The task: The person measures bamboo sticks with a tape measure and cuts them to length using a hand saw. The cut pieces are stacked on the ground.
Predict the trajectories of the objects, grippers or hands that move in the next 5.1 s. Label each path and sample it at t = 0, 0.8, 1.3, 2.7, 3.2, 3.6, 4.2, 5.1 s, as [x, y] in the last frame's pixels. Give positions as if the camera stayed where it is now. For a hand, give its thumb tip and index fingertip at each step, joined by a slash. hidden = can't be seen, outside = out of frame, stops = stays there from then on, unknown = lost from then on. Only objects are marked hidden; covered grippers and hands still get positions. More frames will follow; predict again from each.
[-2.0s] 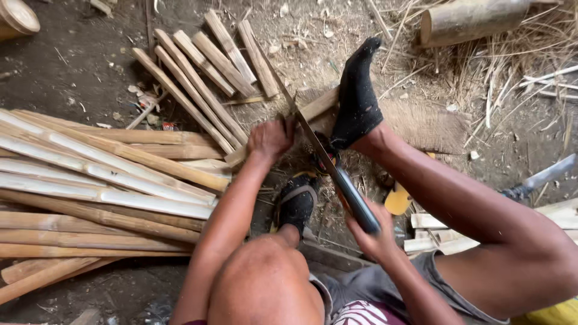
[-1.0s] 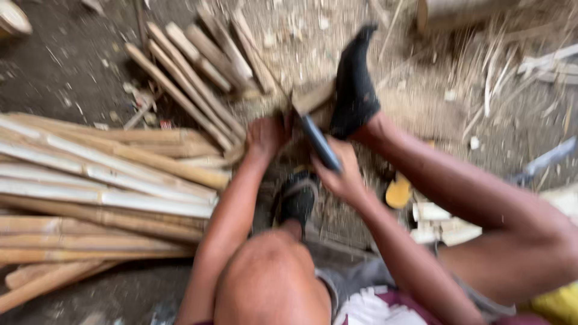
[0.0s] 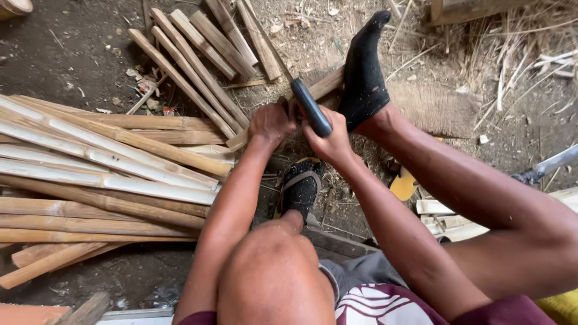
hand saw with orange and black handle: [280, 63] [317, 145] [305, 102] [312, 28] [312, 28] [325, 36] [199, 57] [122, 128]
yellow and black tape measure: [321, 152] [321, 152] [321, 152] hidden hidden [301, 156] [301, 144] [214, 150]
bamboo slat: [264, 121] [261, 130] [247, 140] [222, 60] [234, 56] stops
short bamboo piece: hidden hidden [321, 86] [231, 41] [247, 48] stops
bamboo slat: [182, 85] [182, 85] [182, 85] [182, 85] [182, 85] [182, 85] [182, 85] [176, 112]
left hand: [291, 120]/[282, 131] [283, 113]/[279, 125] [269, 102]/[270, 115] [213, 23]/[206, 38] [264, 93]/[266, 95] [311, 79]/[306, 84] [193, 103]/[197, 105] [174, 103]/[167, 110]
right hand: [306, 131]/[309, 131] [353, 223]/[350, 211] [342, 191]/[342, 186] [269, 97]/[272, 82] [307, 163]/[311, 144] [299, 163]/[305, 139] [299, 140]/[298, 134] [212, 125]/[205, 139]

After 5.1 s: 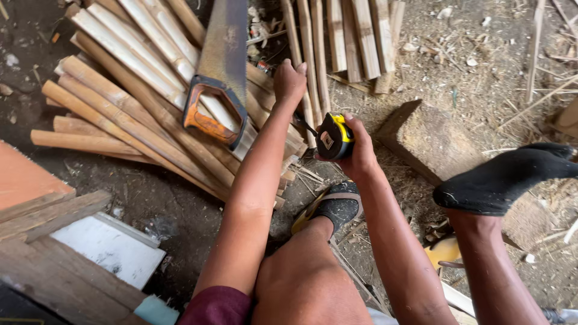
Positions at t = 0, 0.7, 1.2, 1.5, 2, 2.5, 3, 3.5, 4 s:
hand saw with orange and black handle: [224, 54] [224, 54] [224, 54] [224, 54] [224, 54] [224, 54] [224, 54] [224, 54] [240, 48]
yellow and black tape measure: [334, 138] [429, 167] [443, 167] [430, 156] [487, 150] [466, 155] [473, 154] hidden hidden
bamboo slat: [297, 68] [414, 128] [411, 135] [420, 137] [418, 130] [419, 137] [418, 135] [415, 139] [403, 142]
left hand: [304, 60]/[292, 62] [423, 133]/[419, 139] [411, 147]/[402, 162] [395, 145]/[388, 149] [361, 112]/[353, 113] [423, 143]/[406, 147] [427, 138]/[405, 147] [421, 140]/[400, 149] [418, 144]/[392, 153]
right hand: [348, 114]/[326, 120] [456, 159]/[431, 147] [445, 159]/[440, 150] [429, 152]/[431, 145] [465, 151]/[479, 143] [462, 150]/[476, 151] [458, 154]/[475, 151] [417, 197]/[444, 186] [247, 132]/[249, 120]

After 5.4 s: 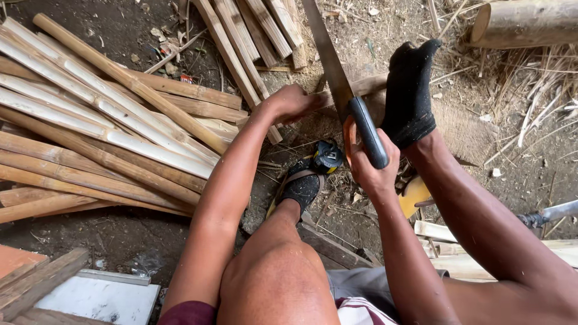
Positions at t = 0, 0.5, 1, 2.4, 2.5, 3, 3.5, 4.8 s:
hand saw with orange and black handle: [339, 81] [327, 82] [339, 119] [322, 71] [335, 108] [316, 68] [319, 59] [345, 162]
right hand: [355, 153]/[360, 153] [341, 156]/[344, 153] [359, 203]/[361, 195] [340, 154]/[343, 152] [350, 188]/[354, 180] [337, 149]/[341, 143] [333, 134]/[337, 128] [378, 96]/[404, 62]

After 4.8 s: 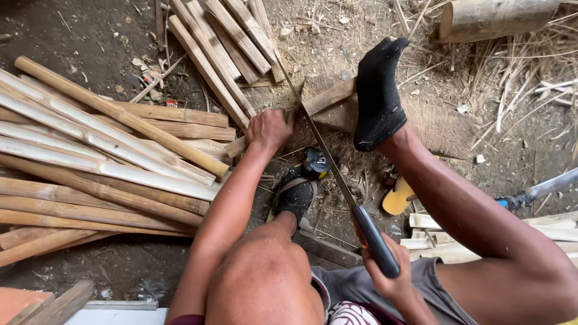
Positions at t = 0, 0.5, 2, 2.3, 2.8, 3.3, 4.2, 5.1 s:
hand saw with orange and black handle: [332, 164] [332, 152] [294, 93] [308, 100] [303, 92] [368, 60] [288, 9] [256, 29]
bamboo slat: [289, 117] [293, 114] [286, 115] [291, 116] [269, 114] [293, 75] [223, 66] [223, 54]
left hand: [297, 111]/[281, 134] [301, 107]/[284, 131] [293, 102]/[281, 129] [301, 99]/[282, 127] [296, 96]/[278, 122] [323, 77]/[309, 58] [207, 23]/[201, 41] [228, 97]/[217, 100]
right hand: [352, 98]/[370, 63] [362, 235]/[360, 218] [319, 156]/[322, 153] [332, 165]/[333, 158] [330, 164]/[331, 162] [385, 151]/[388, 134] [296, 73]/[300, 58] [289, 90]/[285, 80]

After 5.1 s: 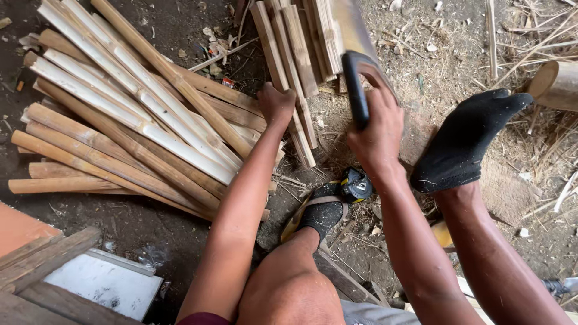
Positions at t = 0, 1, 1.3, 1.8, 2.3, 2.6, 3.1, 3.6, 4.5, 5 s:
hand saw with orange and black handle: [352, 41] [210, 70] stops
yellow and black tape measure: [356, 184] [356, 184] [356, 184] [356, 184] [359, 179] [368, 167] [358, 165] [404, 135] [398, 143] [398, 150]
bamboo slat: [282, 83] [301, 70] [367, 113] [364, 133] [358, 136] [358, 136] [358, 136] [358, 136] [359, 141] [362, 141]
left hand: [289, 92]/[277, 91] [319, 90]/[326, 79] [318, 92]/[323, 89] [316, 126]/[317, 118] [342, 145]/[345, 146] [356, 157]/[361, 155] [348, 160]/[348, 157] [261, 143]/[259, 148] [357, 137]/[339, 149] [358, 135]/[338, 147]
right hand: [363, 114]/[366, 104] [349, 145]/[351, 125] [413, 139]/[413, 109] [403, 144]/[400, 131] [356, 193]/[358, 163] [382, 164]/[374, 153] [353, 182]/[355, 149] [388, 145]/[407, 142] [393, 143]/[413, 149] [384, 157]/[404, 159]

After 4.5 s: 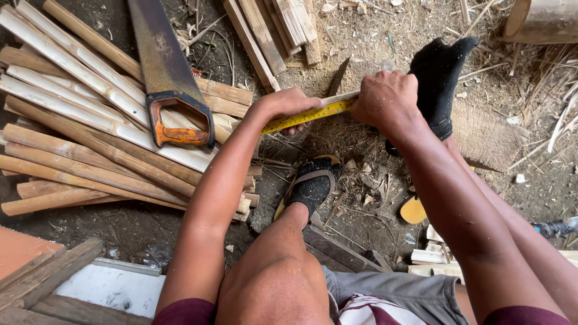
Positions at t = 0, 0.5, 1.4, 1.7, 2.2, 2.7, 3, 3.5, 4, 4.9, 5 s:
hand saw with orange and black handle: [165, 65] [165, 65] [142, 61] [152, 45] [353, 26] [348, 64] [340, 67] [337, 73] [332, 64] [348, 126] [333, 67]
yellow and black tape measure: [363, 103] [365, 111] [347, 126] [347, 126] [347, 126] [347, 126] [347, 126] [347, 126] [347, 126] [347, 126] hidden
bamboo slat: [316, 106] [319, 106] [305, 110] [301, 113] [317, 90] [329, 82] [326, 85] [320, 90] [320, 95] stops
left hand: [321, 104]/[307, 120] [322, 103]/[306, 119] [316, 111]/[301, 125] [316, 113]/[302, 123] [326, 88]/[311, 104] [325, 84]/[305, 99] [321, 80]/[302, 95] [328, 88]/[302, 110] stops
right hand: [357, 104]/[377, 106] [350, 120]/[372, 118] [178, 143]/[170, 128] [175, 118]/[178, 103] [364, 110]/[372, 89] [357, 142]/[362, 143] [349, 145]/[354, 142] [344, 162]/[348, 160] [340, 146]/[343, 145] [358, 205]/[358, 196] [341, 147]/[344, 148]

